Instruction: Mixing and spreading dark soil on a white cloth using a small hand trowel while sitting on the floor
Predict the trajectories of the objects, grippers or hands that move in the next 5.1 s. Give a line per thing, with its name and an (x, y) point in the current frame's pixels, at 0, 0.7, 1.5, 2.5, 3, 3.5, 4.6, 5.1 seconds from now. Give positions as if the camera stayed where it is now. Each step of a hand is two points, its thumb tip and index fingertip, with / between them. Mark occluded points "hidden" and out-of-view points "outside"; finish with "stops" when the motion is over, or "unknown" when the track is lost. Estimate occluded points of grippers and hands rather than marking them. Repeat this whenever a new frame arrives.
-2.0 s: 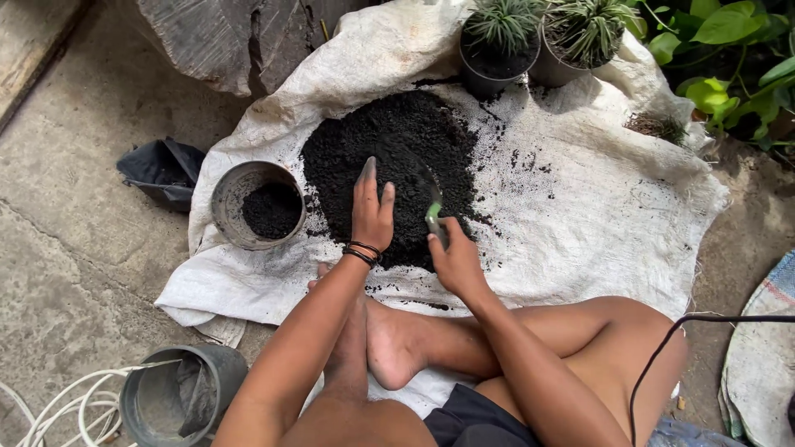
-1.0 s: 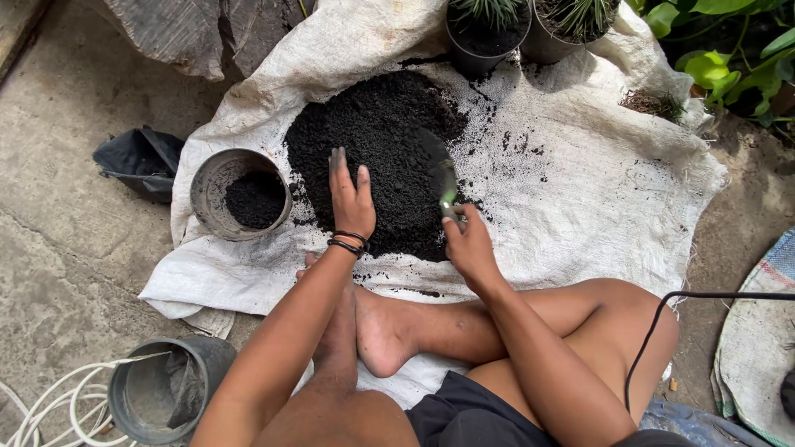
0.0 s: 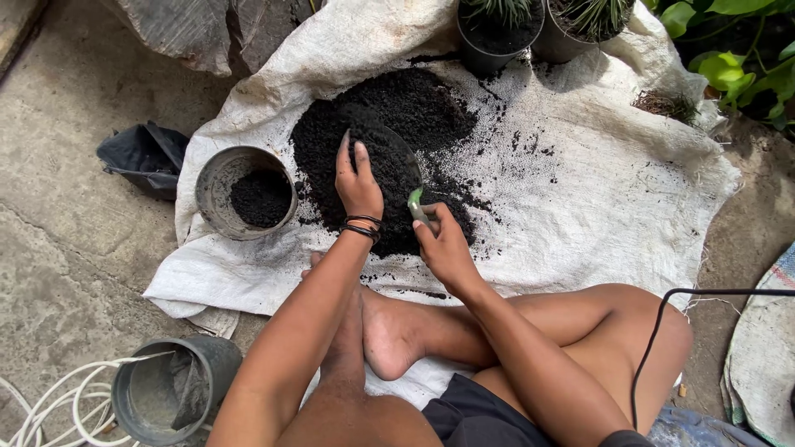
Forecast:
hand trowel with green handle: (415, 186) (426, 193) (442, 218) (409, 211) (411, 213) (434, 187) (450, 192) (437, 167)
left hand: (358, 144)/(349, 132) (349, 167)/(350, 166) (341, 174)/(336, 154) (356, 181)/(341, 142) (377, 188)/(361, 145) (377, 180)/(354, 139) (361, 118)/(347, 103) (348, 143)/(361, 130)
right hand: (416, 223)/(415, 215) (441, 238)/(441, 221) (480, 266)/(474, 246) (444, 238)/(429, 241) (451, 232)/(440, 230) (468, 218)/(456, 213) (441, 233)/(442, 224) (430, 222)/(443, 198)

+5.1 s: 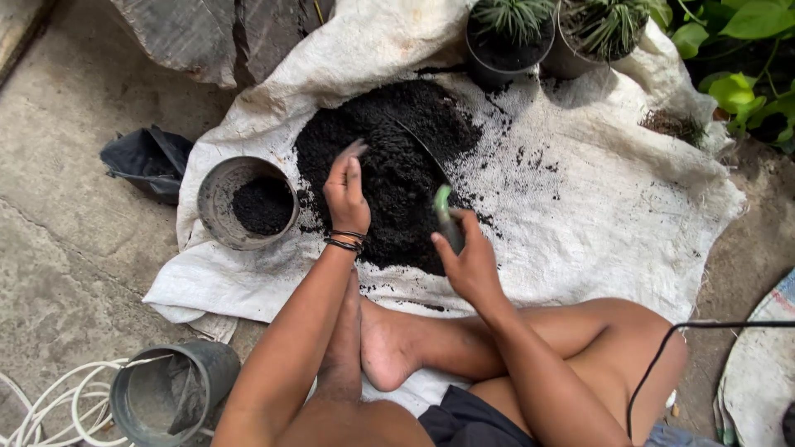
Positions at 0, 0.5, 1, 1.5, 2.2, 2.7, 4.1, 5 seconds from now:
hand trowel with green handle: (441, 184) (445, 183) (449, 180) (452, 166) (431, 202) (439, 199) (428, 208) (442, 267)
left hand: (353, 159)/(366, 146) (349, 178)/(343, 162) (354, 180)/(348, 164) (356, 182)/(346, 164) (383, 169)/(362, 152) (346, 180)/(336, 160) (378, 173)/(366, 154) (334, 185)/(345, 167)
right hand: (434, 239)/(447, 214) (446, 233)/(450, 216) (459, 230)/(462, 213) (485, 205)/(483, 185) (428, 237)/(430, 224) (448, 248)/(447, 225) (422, 249)/(423, 237) (487, 267)/(482, 251)

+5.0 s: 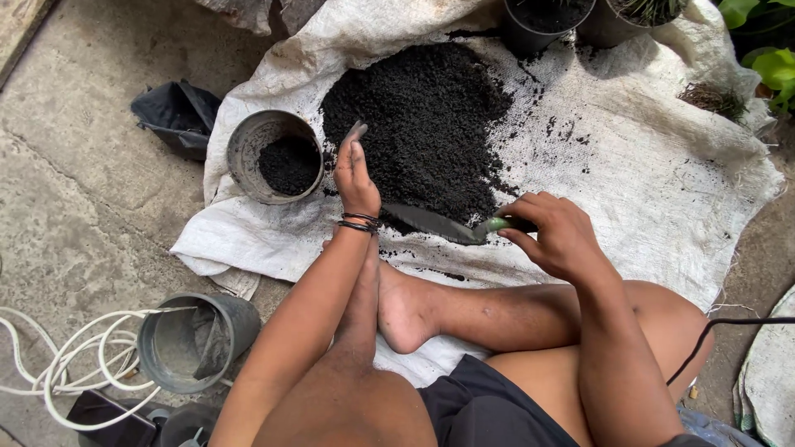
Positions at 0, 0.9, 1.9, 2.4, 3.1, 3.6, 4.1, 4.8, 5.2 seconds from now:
hand trowel with green handle: (460, 231) (448, 171) (438, 178) (425, 173) (450, 163) (458, 165) (461, 165) (437, 159) (425, 154)
right hand: (507, 233)/(502, 216) (482, 185)/(480, 174) (462, 210)/(468, 204) (450, 211)/(451, 195) (464, 201)/(464, 190) (476, 202)/(478, 193) (474, 200)/(477, 193) (457, 194)/(460, 188) (448, 193)/(447, 185)

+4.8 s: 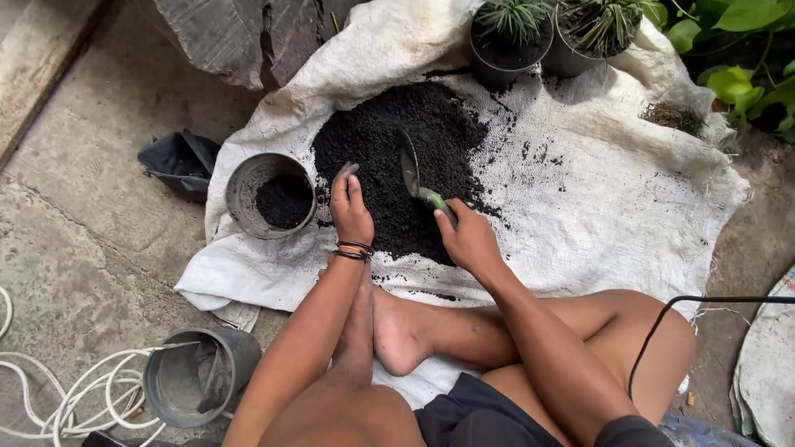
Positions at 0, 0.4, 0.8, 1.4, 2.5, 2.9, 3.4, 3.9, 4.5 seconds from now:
hand trowel with green handle: (416, 185) (404, 181) (393, 187) (426, 179) (454, 183) (463, 183) (461, 169) (445, 173) (440, 178)
left hand: (352, 177)/(358, 166) (349, 174)/(356, 163) (345, 172)/(348, 158) (342, 175)/(345, 162) (348, 172)/(350, 161) (375, 155)/(354, 139) (360, 164)/(350, 139) (369, 168)/(354, 141) (360, 168)/(348, 150)
right hand: (437, 216)/(440, 210) (427, 216)/(427, 208) (420, 218)/(422, 209) (450, 210)/(451, 207) (483, 215)/(485, 215) (461, 218)/(464, 215) (462, 213)/(469, 201) (452, 221)/(457, 204) (445, 223)/(448, 212)

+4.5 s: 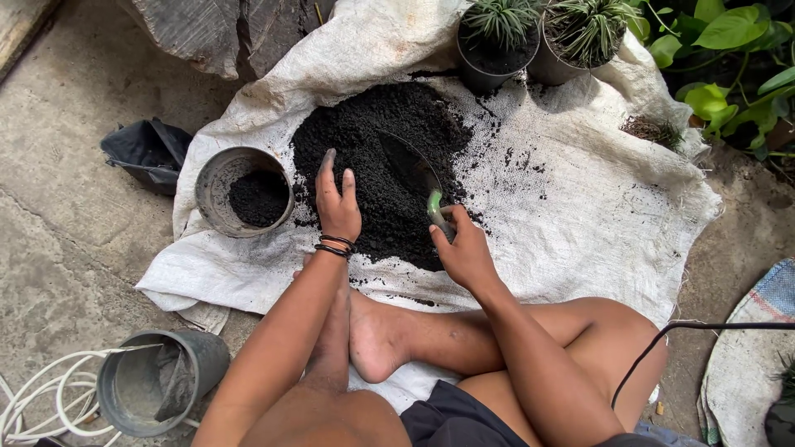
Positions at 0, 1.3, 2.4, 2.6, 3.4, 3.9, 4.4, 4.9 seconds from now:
hand trowel with green handle: (429, 185) (427, 184) (447, 188) (454, 194) (448, 189) (454, 186) (454, 186) (455, 176)
left hand: (346, 172)/(334, 153) (346, 171)/(338, 154) (390, 163)/(358, 118) (448, 203)/(437, 162) (377, 200)/(359, 171) (368, 201)/(350, 176) (356, 197)/(340, 176) (357, 195)/(343, 174)
right hand: (432, 230)/(436, 219) (433, 229)/(435, 217) (456, 230)/(457, 222) (461, 232)/(465, 222) (456, 230)/(464, 212) (392, 372)/(392, 376) (421, 257)/(416, 253) (462, 225)/(471, 210)

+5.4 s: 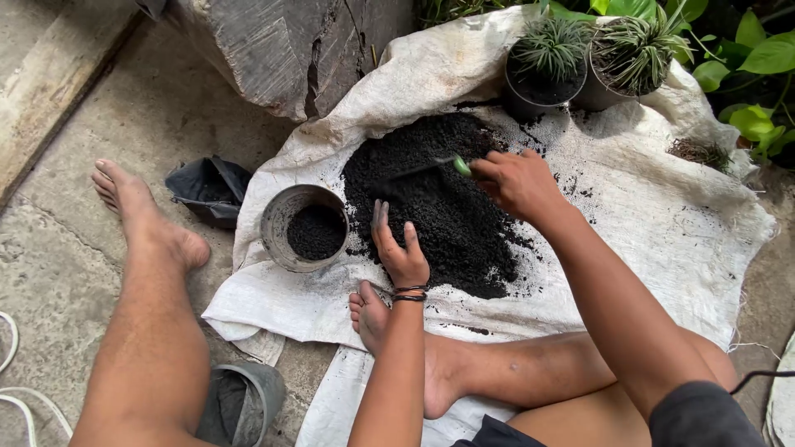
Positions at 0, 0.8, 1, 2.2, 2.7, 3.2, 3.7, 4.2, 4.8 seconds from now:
hand trowel with green handle: (447, 163) (475, 191) (503, 194) (462, 209) (482, 176) (503, 191) (473, 202) (457, 220) (494, 212)
left hand: (406, 222)/(387, 202) (404, 194)/(396, 167) (378, 198)/(366, 181) (412, 177)/(401, 162) (386, 156)/(370, 144) (372, 186)/(367, 170) (396, 181)/(399, 157) (397, 184)/(389, 172) (388, 185)/(379, 173)
right hand: (482, 182)/(479, 173) (487, 230)/(489, 209) (511, 238)/(514, 223) (462, 250)/(462, 236) (483, 213)/(486, 199) (514, 238)/(514, 220) (473, 250)/(477, 230) (456, 254)/(457, 243) (490, 253)/(493, 240)

